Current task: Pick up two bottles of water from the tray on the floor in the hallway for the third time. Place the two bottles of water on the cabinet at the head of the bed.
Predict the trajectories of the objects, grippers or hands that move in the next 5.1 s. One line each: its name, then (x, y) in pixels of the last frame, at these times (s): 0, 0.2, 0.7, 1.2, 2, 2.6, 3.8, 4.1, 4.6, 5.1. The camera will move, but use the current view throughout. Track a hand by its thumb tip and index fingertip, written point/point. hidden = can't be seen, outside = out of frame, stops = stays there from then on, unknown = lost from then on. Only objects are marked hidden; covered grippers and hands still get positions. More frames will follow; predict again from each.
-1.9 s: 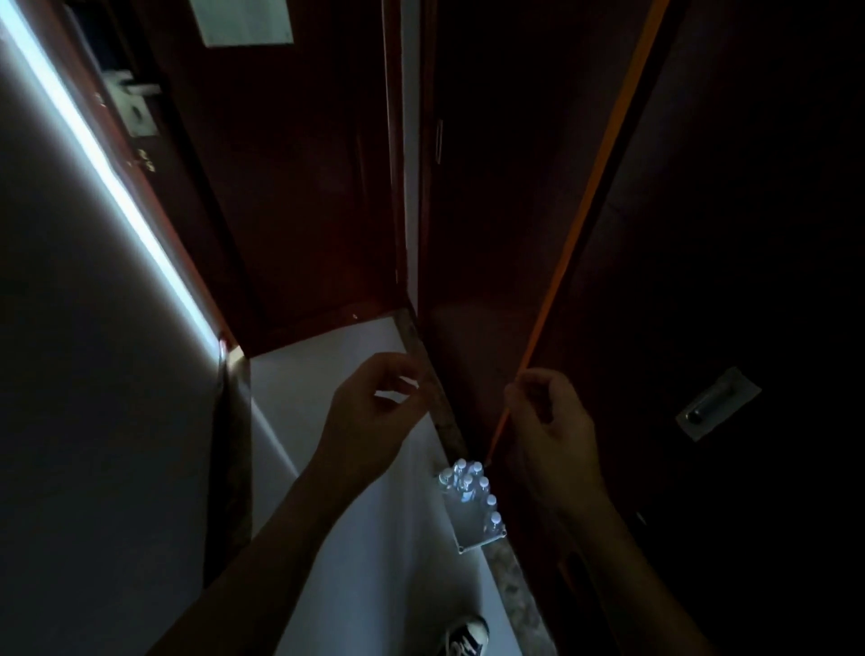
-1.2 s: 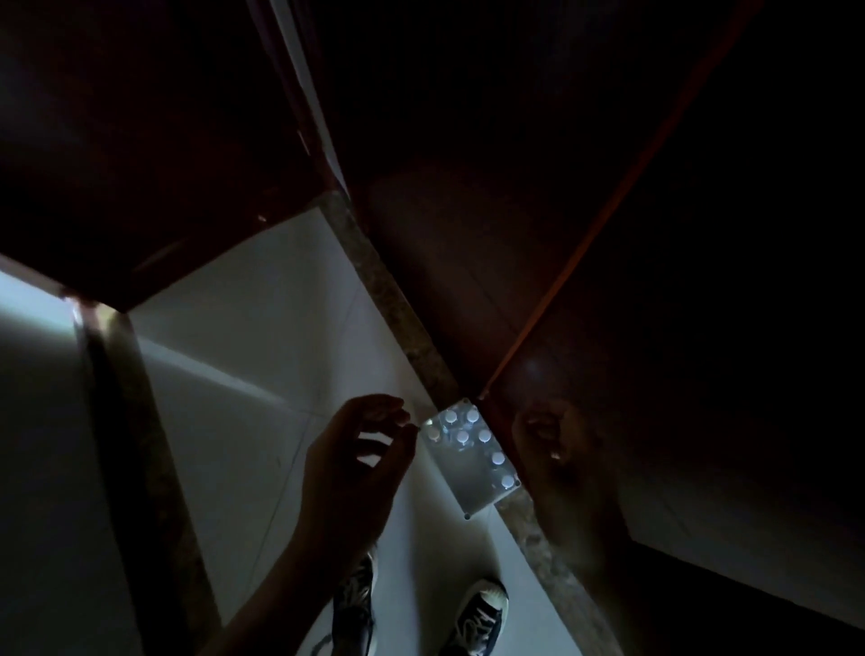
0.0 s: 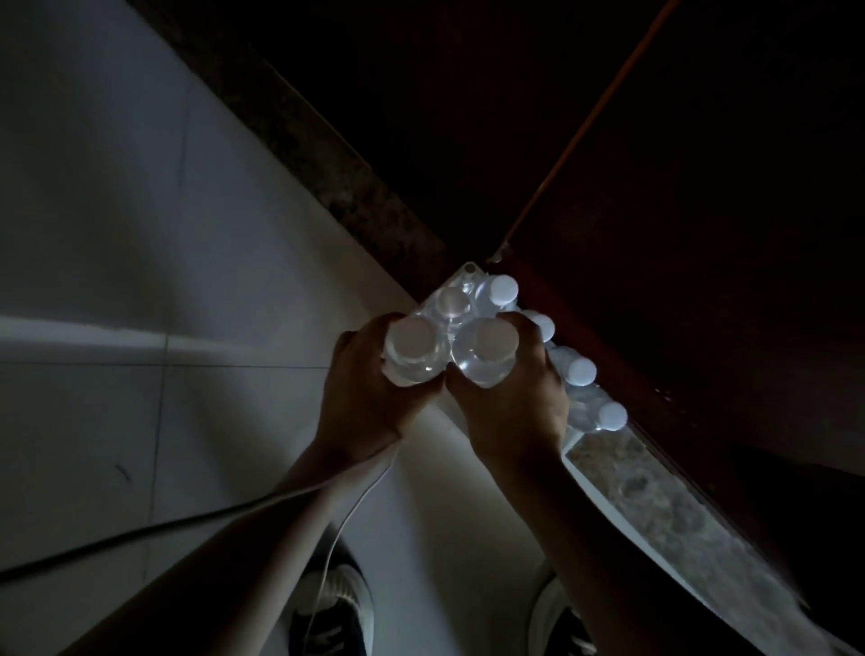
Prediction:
clear water bottle with white cap: (415, 350) (371, 256) hidden hidden hidden hidden hidden hidden hidden hidden
clear water bottle with white cap: (485, 349) (563, 239) hidden hidden hidden hidden hidden hidden hidden hidden
left hand: (448, 370)/(420, 326) (450, 331)/(363, 219) unknown
right hand: (440, 360)/(496, 314) (438, 296)/(570, 188) unknown

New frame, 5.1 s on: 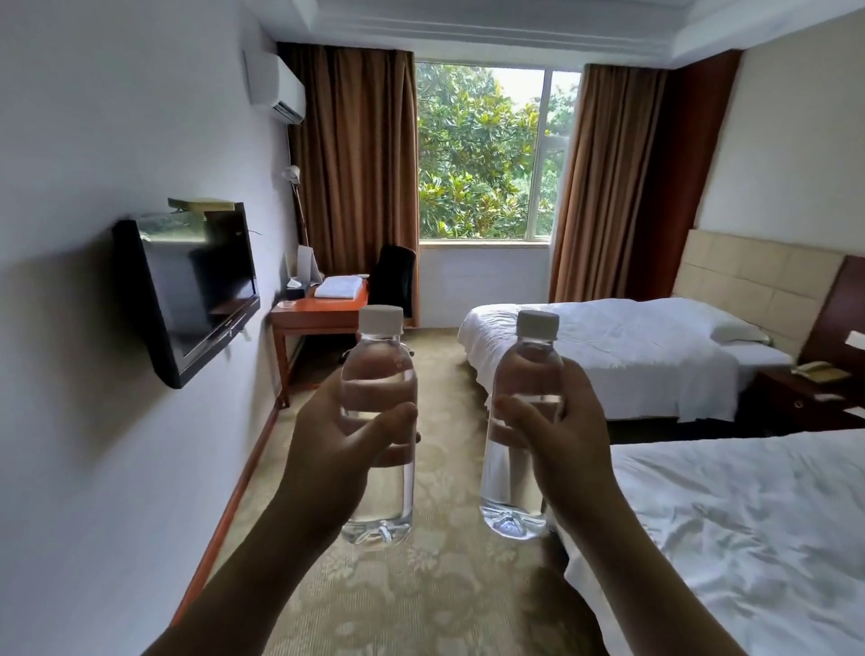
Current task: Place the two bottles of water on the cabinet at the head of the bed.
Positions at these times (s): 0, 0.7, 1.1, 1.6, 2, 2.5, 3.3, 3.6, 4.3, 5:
clear water bottle with white cap: (378, 427) (401, 268) (394, 239) (431, 229) (470, 224) (527, 229) (631, 234) (668, 238) (765, 238) (844, 261)
clear water bottle with white cap: (523, 427) (449, 274) (433, 244) (458, 236) (495, 228) (546, 230) (655, 243) (694, 248) (789, 249) outside
left hand: (414, 407)/(401, 363) (413, 260)/(408, 253) (402, 232)/(400, 229) (438, 223)/(437, 220) (478, 220)/(478, 217) (531, 226)/(537, 222) (635, 233)/(642, 228) (671, 237)/(678, 233) (769, 239)/(776, 233) (848, 262)/(854, 258)
right hand: (493, 397)/(513, 361) (439, 264)/(445, 254) (426, 237)/(431, 229) (452, 228)/(458, 225) (492, 222)/(497, 219) (547, 226)/(553, 220) (653, 236)/(668, 236) (692, 243)/(706, 240) (785, 246)/(801, 241) outside

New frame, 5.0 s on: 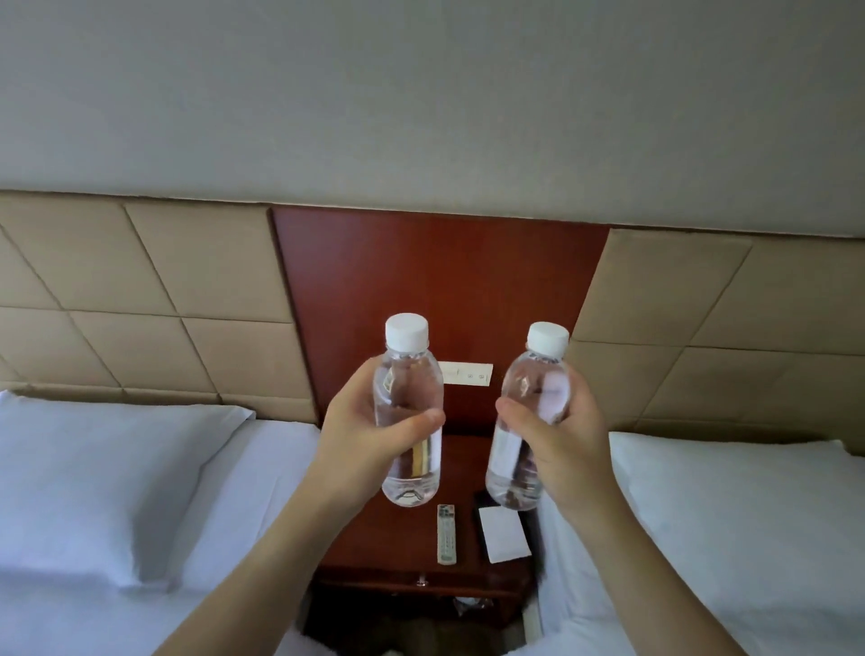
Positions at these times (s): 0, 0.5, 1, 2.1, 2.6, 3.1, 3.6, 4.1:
clear water bottle with white cap: (408, 413) (437, 375) (439, 435) (440, 424) (441, 425) (445, 424) stops
clear water bottle with white cap: (528, 418) (476, 372) (469, 436) (466, 429) (468, 427) stops
left hand: (437, 424)/(427, 376) (450, 386)/(442, 361) (448, 447)/(441, 424) (442, 445)/(442, 428) (443, 447)/(443, 429) (447, 446)/(445, 430) (449, 447)/(448, 430) (456, 438)/(443, 418)
right hand: (496, 405)/(518, 372) (458, 375)/(477, 350) (457, 441)/(470, 426) (450, 443)/(466, 426) (455, 445)/(464, 431) (454, 444)/(463, 426) (458, 442)/(466, 428) (459, 440)/(478, 419)

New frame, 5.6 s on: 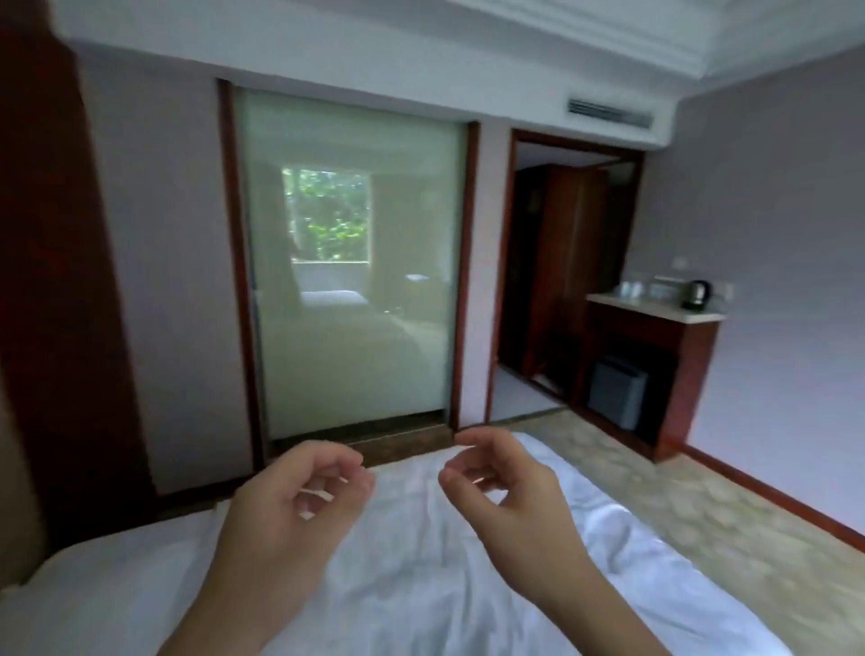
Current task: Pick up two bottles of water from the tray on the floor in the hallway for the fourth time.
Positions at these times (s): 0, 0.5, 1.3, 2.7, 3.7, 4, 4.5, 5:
left hand: (373, 487)/(372, 480) outside outside (847, 294)/(849, 292) (664, 275)/(665, 275) (623, 268)/(623, 268) (582, 265)/(582, 264) (547, 260)/(547, 258)
right hand: (441, 481)/(449, 449) outside outside outside (674, 275)/(673, 271) (631, 268)/(631, 264) (589, 264)/(589, 261) (552, 258)/(551, 256)

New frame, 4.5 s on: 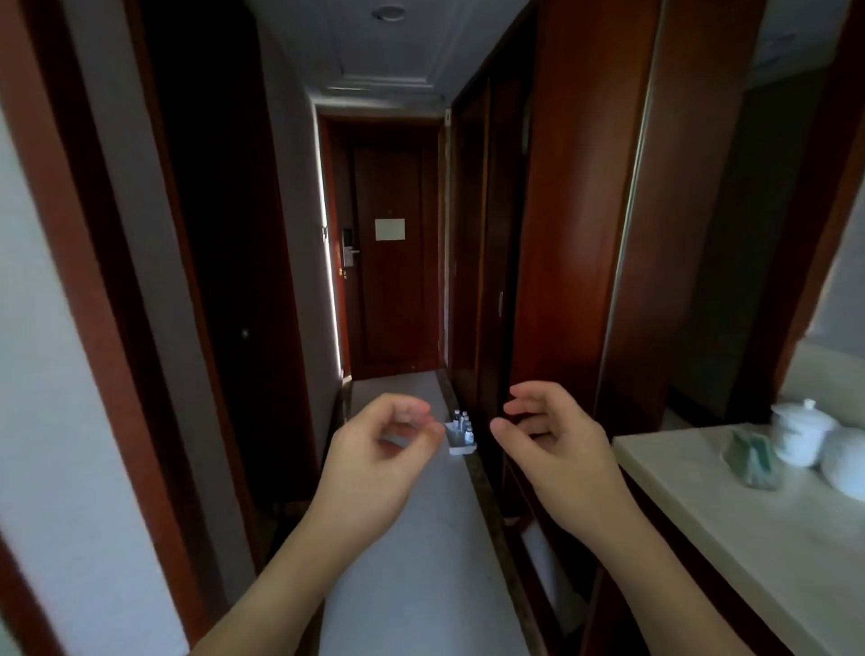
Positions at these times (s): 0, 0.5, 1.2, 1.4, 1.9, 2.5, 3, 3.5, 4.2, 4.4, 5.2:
clear water bottle with white cap: (457, 423) (457, 423) (457, 423) (457, 423) (457, 423) (457, 423) (457, 423) (456, 422) (459, 353) (462, 303) (459, 229)
clear water bottle with white cap: (468, 436) (468, 436) (468, 436) (468, 436) (468, 436) (468, 436) (468, 436) (468, 435) (472, 362) (474, 310) (467, 230)
left hand: (434, 427)/(434, 418) (412, 306)/(412, 300) (401, 271)/(401, 266) (411, 265)/(411, 261) (413, 260)/(413, 257) (441, 285)/(442, 283) (452, 363)/(452, 362) (458, 422)/(458, 417) (461, 350)/(462, 348) (462, 301)/(465, 297) (459, 225)/(462, 223)
right hand: (493, 422)/(506, 387) (433, 301)/(439, 289) (412, 265)/(416, 259) (421, 264)/(425, 258) (421, 258)/(424, 254) (448, 280)/(452, 279) (463, 364)/(465, 363) (461, 433)/(473, 432) (465, 361)/(472, 359) (467, 310)/(473, 309) (463, 227)/(471, 226)

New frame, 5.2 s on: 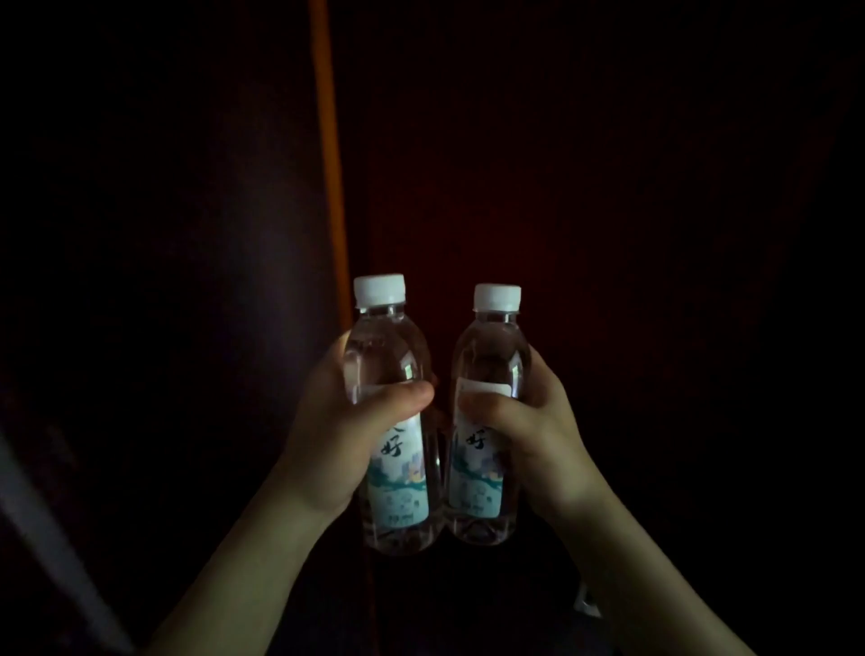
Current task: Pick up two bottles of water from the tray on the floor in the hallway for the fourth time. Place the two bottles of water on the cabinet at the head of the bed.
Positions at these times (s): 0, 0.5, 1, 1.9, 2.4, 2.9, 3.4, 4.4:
clear water bottle with white cap: (392, 417) outside hidden hidden hidden hidden hidden hidden
clear water bottle with white cap: (487, 415) outside hidden hidden hidden hidden hidden hidden
left hand: (425, 401)/(415, 367) outside unknown
right hand: (466, 406)/(464, 361) outside unknown

